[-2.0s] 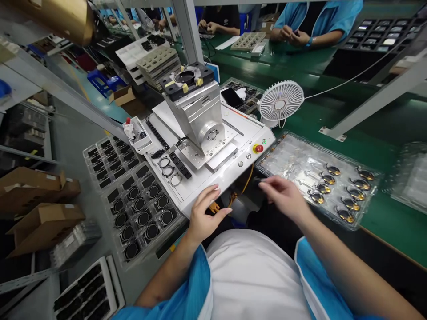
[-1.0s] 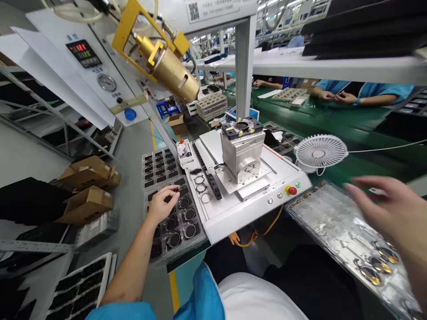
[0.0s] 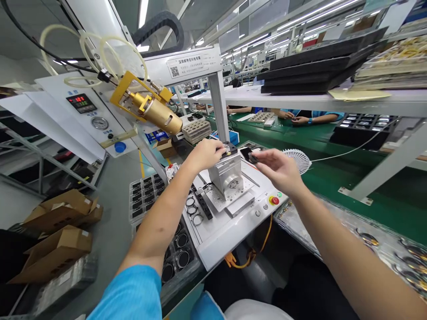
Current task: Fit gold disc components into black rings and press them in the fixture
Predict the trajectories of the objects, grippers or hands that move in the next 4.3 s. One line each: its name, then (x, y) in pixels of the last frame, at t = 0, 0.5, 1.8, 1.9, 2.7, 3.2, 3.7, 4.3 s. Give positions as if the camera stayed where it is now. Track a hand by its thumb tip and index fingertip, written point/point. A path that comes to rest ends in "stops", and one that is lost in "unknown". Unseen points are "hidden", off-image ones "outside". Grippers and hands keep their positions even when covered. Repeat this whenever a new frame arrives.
black watch ring: (253, 157) (279, 213) (251, 260) (254, 261) (254, 266) (245, 257) (252, 271) (258, 272)
black watch ring: (222, 148) (207, 140) stops
black and gold disc with flex cable: (368, 239) (368, 239) (366, 235) (367, 233) (261, 240) (249, 230) (246, 232) (257, 232)
left hand: (225, 151)/(224, 157) (229, 180)/(224, 155) (255, 267)/(250, 250) (258, 270)/(252, 252) (255, 279)/(254, 240) (244, 262)/(245, 235) (263, 290)/(245, 237) (269, 297)/(257, 246)
right hand: (255, 166)/(255, 158) (275, 215)/(277, 196) (361, 238)/(363, 237) (362, 239)/(365, 238) (262, 240)/(256, 241) (250, 193)/(257, 197) (249, 230)/(247, 229) (256, 234)/(256, 236)

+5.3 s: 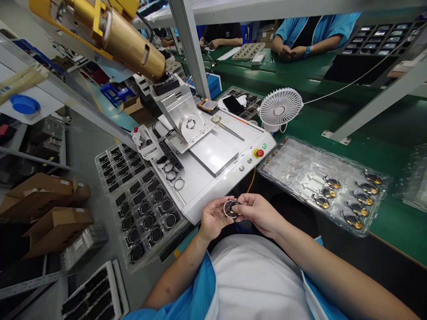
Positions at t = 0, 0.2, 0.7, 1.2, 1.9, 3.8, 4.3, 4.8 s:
black watch ring: (230, 209) (228, 212) (230, 212) (228, 211) (216, 198) hidden hidden hidden
black and gold disc with flex cable: (234, 207) (230, 211) (231, 211) (228, 211) (216, 198) hidden hidden hidden
left hand: (232, 222)/(227, 199) (233, 226)/(226, 201) (234, 227)/(225, 202) (233, 224)/(223, 202) (220, 203)/(215, 191) (223, 212)/(221, 198) (152, 203)/(152, 196) (157, 204)/(158, 208)
right hand: (230, 209)/(240, 208) (227, 214)/(240, 207) (230, 214)/(238, 203) (222, 212)/(234, 207) (227, 160)/(237, 164) (307, 184)/(313, 190) unknown

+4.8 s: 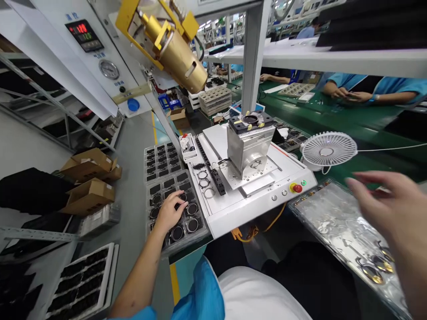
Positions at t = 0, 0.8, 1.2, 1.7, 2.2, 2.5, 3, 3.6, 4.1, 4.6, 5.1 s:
black watch ring: (250, 120) (280, 108) (288, 192) (300, 209) (292, 200) (299, 198) (262, 234) (259, 234) (260, 237) (257, 245) (252, 232)
black watch ring: (181, 198) (189, 187) (225, 132) (243, 123) (230, 106) stops
black and gold disc with flex cable: (391, 251) (391, 251) (391, 251) (391, 251) (391, 251) (391, 251) (391, 251) (380, 244) (351, 230) (269, 219) (260, 209)
left hand: (186, 202)/(184, 207) (189, 195)/(194, 191) (228, 141)/(228, 145) (259, 132)/(253, 125) (251, 167)/(250, 139) (250, 224)/(251, 212) (262, 241)/(261, 225) (264, 240)/(259, 228) (263, 244)/(262, 230) (260, 257)/(262, 219) (255, 236)/(254, 212)

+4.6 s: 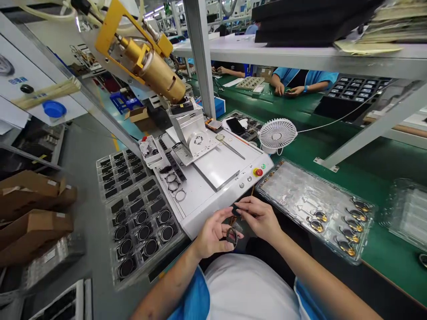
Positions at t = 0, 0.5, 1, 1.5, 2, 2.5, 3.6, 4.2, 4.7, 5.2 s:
black watch ring: (231, 236) (226, 225) (234, 237) (240, 239) (236, 234) (229, 226) (232, 227) (216, 212) (226, 216) (227, 217)
black and gold disc with flex cable: (236, 210) (229, 202) (231, 205) (244, 206) (247, 211) (233, 224) (234, 225) (218, 212) (227, 216) (228, 216)
left hand: (232, 248)/(233, 210) (227, 229)/(227, 204) (239, 244)/(228, 209) (246, 253)/(241, 217) (240, 246)/(235, 214) (233, 242)/(226, 215) (234, 239)/(228, 217) (219, 219)/(213, 203) (232, 228)/(221, 202) (231, 226)/(225, 204)
right hand: (239, 208)/(233, 206) (234, 172)/(242, 175) (233, 203)/(233, 203) (240, 208)/(238, 207) (242, 210)/(245, 213) (230, 228)/(240, 222) (226, 224)/(236, 227) (230, 175)/(239, 178) (228, 212)/(236, 215) (225, 220)/(235, 222)

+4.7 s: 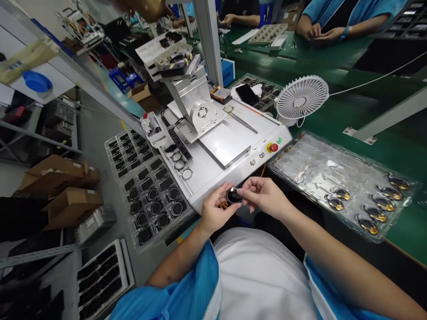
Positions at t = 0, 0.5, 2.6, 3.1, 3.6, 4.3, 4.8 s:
black watch ring: (177, 64) (177, 64) (177, 64) (177, 64) (197, 70) (287, 150) (276, 161)
black watch ring: hidden hidden hidden (146, 196) (151, 177) (205, 75) (180, 59)
left hand: (240, 205)/(228, 181) (238, 204)/(232, 182) (158, 194)/(156, 186) (149, 200)/(151, 206) (147, 185)/(152, 186) (230, 105)/(214, 77) (227, 185)/(226, 169)

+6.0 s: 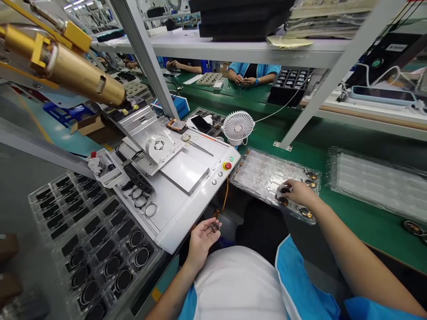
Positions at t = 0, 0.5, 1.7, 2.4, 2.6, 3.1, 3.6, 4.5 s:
black watch ring: (215, 226) (218, 239) (210, 242) (208, 240) (215, 240) (219, 238) (217, 239) (203, 231)
black and gold disc with flex cable: (286, 188) (228, 215) (199, 219) (188, 213) (200, 209) (206, 211) (210, 216) (201, 229)
left hand: (219, 232)/(214, 220) (214, 250)/(224, 215) (210, 257)/(209, 216) (216, 253)/(194, 214) (224, 251)/(211, 216) (227, 257)/(216, 219) (224, 253)/(212, 217) (211, 243)/(197, 222)
right hand: (287, 193)/(284, 187) (234, 214)/(229, 220) (214, 217)/(214, 222) (204, 181)/(214, 182) (206, 209)/(205, 209) (210, 210)/(216, 209) (214, 212)/(221, 212) (203, 234)/(211, 223)

